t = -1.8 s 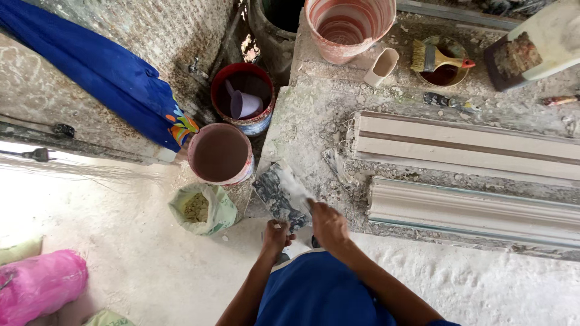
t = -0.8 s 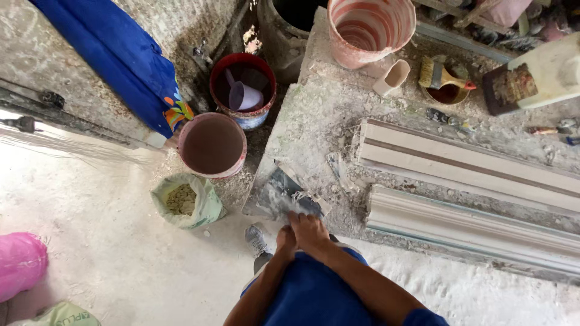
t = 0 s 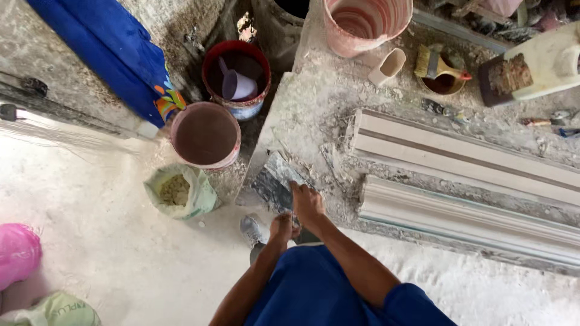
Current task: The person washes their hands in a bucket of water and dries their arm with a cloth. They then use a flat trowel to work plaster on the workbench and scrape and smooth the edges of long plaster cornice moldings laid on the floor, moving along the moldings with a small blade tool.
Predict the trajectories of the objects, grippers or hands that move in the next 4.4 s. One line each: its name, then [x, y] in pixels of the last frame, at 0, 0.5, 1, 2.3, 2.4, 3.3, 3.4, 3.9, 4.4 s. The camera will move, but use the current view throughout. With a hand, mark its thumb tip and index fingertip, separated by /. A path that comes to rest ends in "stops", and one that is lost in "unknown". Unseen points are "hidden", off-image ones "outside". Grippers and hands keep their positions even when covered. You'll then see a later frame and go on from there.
dark rectangular scraper plate: [275, 187] [286, 182] [235, 209] [162, 235] [169, 241] [240, 186] [259, 180] [282, 195] [286, 199]
gray plaster-coated scraper plate: [289, 174] [292, 203] [303, 207] [274, 162] [261, 157] [291, 118] [301, 135] [266, 182] [299, 178]
left hand: [293, 205]/[298, 211] [290, 205]/[297, 212] [237, 231]/[242, 238] [180, 259]/[194, 255] [183, 261]/[197, 258] [239, 214]/[239, 224] [253, 205]/[253, 212] [270, 220]/[266, 216] [273, 194]/[249, 177]
right hand: [298, 203]/[295, 192] [310, 210]/[304, 196] [311, 210]/[302, 196] [267, 163]/[273, 147] [261, 152]/[267, 138] [303, 148]/[300, 133] [307, 160]/[307, 146] [285, 202]/[273, 191] [304, 198]/[295, 184]

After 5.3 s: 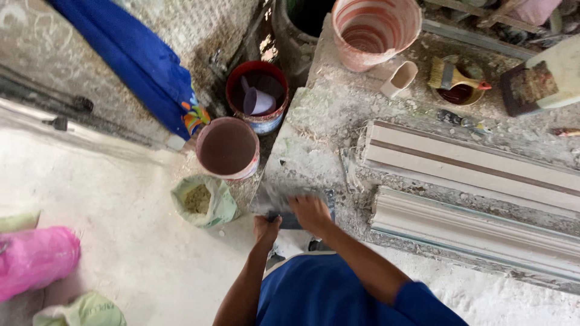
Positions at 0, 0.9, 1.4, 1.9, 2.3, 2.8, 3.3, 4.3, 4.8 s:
dark rectangular scraper plate: [295, 212] [246, 220] [191, 200] [216, 198] [205, 183] [292, 193] [304, 198] [297, 204] [309, 197]
gray plaster-coated scraper plate: [285, 197] [312, 204] [290, 173] [278, 126] [276, 203] [328, 166] [294, 217] [309, 188] [306, 193]
left hand: [283, 212]/[268, 211] [222, 231]/[221, 229] [175, 235]/[172, 239] [198, 235]/[194, 242] [197, 221]/[192, 226] [282, 226]/[281, 214] [312, 223]/[314, 219] [315, 222]/[319, 223] [317, 218]/[321, 219]
right hand: [299, 211]/[293, 200] [318, 212]/[310, 198] [289, 179]/[292, 157] [284, 150]/[288, 135] [284, 206]/[268, 195] [322, 180]/[321, 165] [310, 235]/[302, 216] [306, 204]/[301, 192] [309, 202]/[303, 190]

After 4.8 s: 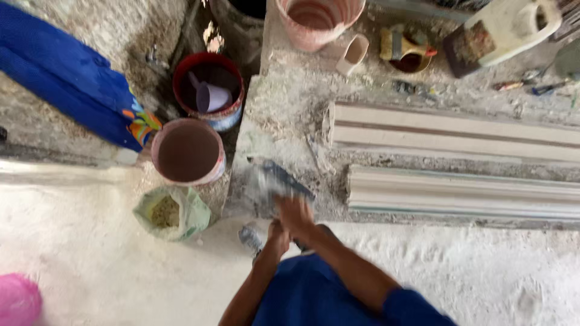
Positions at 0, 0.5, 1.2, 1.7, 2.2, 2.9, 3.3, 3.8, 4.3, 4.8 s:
dark rectangular scraper plate: [283, 188] [272, 191] [268, 210] [284, 190] [283, 187] [268, 196] [275, 196] [282, 192] [276, 206] [187, 240]
gray plaster-coated scraper plate: [279, 186] [281, 177] [295, 159] [279, 201] [267, 194] [288, 201] [298, 192] [273, 201] [280, 174] [251, 181]
left hand: [295, 209]/[299, 208] [292, 211]/[293, 213] [251, 209]/[250, 198] [263, 206]/[235, 200] [268, 202]/[238, 200] [264, 204]/[246, 199] [266, 205]/[238, 212] [277, 210]/[283, 218] [268, 215]/[270, 217] [176, 265]/[184, 260]
right hand: [284, 194]/[276, 183] [294, 203]/[285, 187] [308, 179]/[300, 168] [293, 204]/[282, 194] [282, 196]/[274, 187] [297, 196]/[290, 187] [305, 207]/[299, 193] [282, 217]/[274, 202] [289, 188]/[281, 177] [247, 178]/[256, 163]

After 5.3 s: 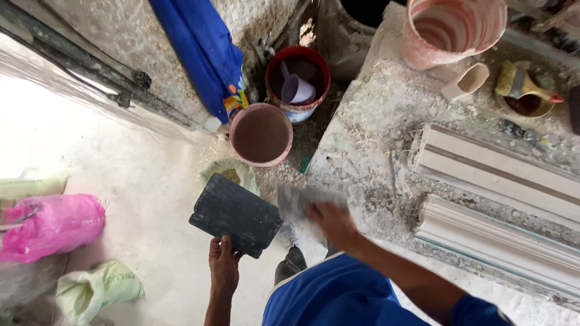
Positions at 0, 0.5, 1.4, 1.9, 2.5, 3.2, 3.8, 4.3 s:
dark rectangular scraper plate: [236, 216] [271, 193] [313, 199] [326, 194] [314, 192] [379, 180] outside outside
gray plaster-coated scraper plate: [310, 204] [359, 125] [324, 171] [371, 190] [328, 158] [396, 217] outside outside
left hand: [225, 235]/[231, 234] [247, 207]/[255, 206] [306, 204]/[303, 199] [311, 209]/[315, 199] [301, 205]/[299, 195] [351, 191]/[348, 173] [383, 192]/[369, 183] [397, 209]/[388, 207]
right hand: [318, 204]/[304, 189] [361, 159]/[356, 147] [336, 198]/[337, 186] [362, 193]/[366, 179] [337, 181]/[335, 170] [411, 232]/[405, 226] [571, 202]/[564, 206] outside

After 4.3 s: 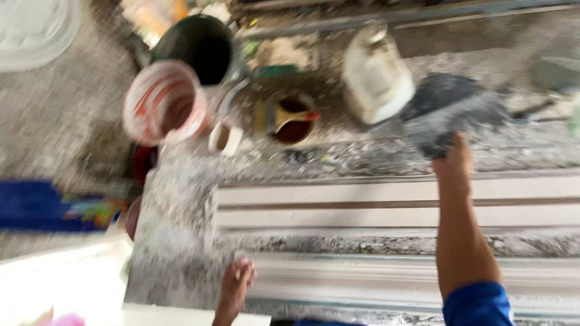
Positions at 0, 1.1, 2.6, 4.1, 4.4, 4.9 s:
dark rectangular scraper plate: [441, 101] [413, 124] stops
gray plaster-coated scraper plate: [456, 125] [270, 260] [191, 276] [201, 296] [201, 279] [196, 268]
narrow putty blade: hidden [202, 246] hidden [210, 270] [208, 269] [203, 281]
left hand: [249, 263]/[250, 260] [209, 258]/[205, 258] [202, 282]/[212, 277] [207, 284]/[215, 290] [207, 283]/[213, 291] [211, 286]/[213, 295]
right hand: [465, 127]/[454, 124] [273, 273]/[276, 265] [198, 272]/[194, 262] [210, 295]/[205, 283] [211, 290]/[209, 279] [207, 275]/[206, 263]

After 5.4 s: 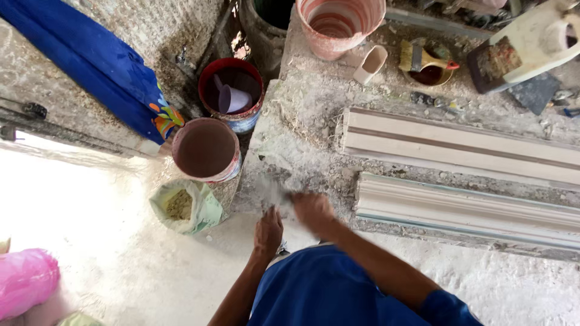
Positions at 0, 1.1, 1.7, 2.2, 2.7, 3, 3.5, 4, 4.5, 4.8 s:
gray plaster-coated scraper plate: [276, 191] [292, 172] [284, 195] [296, 199] [271, 162] [248, 170] [258, 208] [300, 140] [290, 200] [283, 191]
narrow putty blade: [275, 197] [281, 191] [275, 193] [263, 227] [250, 240] [248, 259] [255, 258] [289, 226] [284, 210] [274, 208]
left hand: [279, 214]/[277, 209] [275, 210]/[272, 204] [275, 210]/[274, 208] [249, 232]/[245, 240] [232, 249]/[230, 260] [230, 267]/[230, 278] [240, 267]/[240, 278] [276, 218]/[267, 225] [291, 211]/[253, 200] [288, 207]/[253, 207]
right hand: [302, 197]/[295, 190] [308, 194]/[305, 184] [308, 201]/[303, 192] [307, 206]/[302, 199] [273, 174]/[270, 160] [248, 166]/[254, 159] [261, 212]/[243, 200] [307, 163]/[301, 149] [309, 207]/[300, 194] [298, 216]/[290, 203]

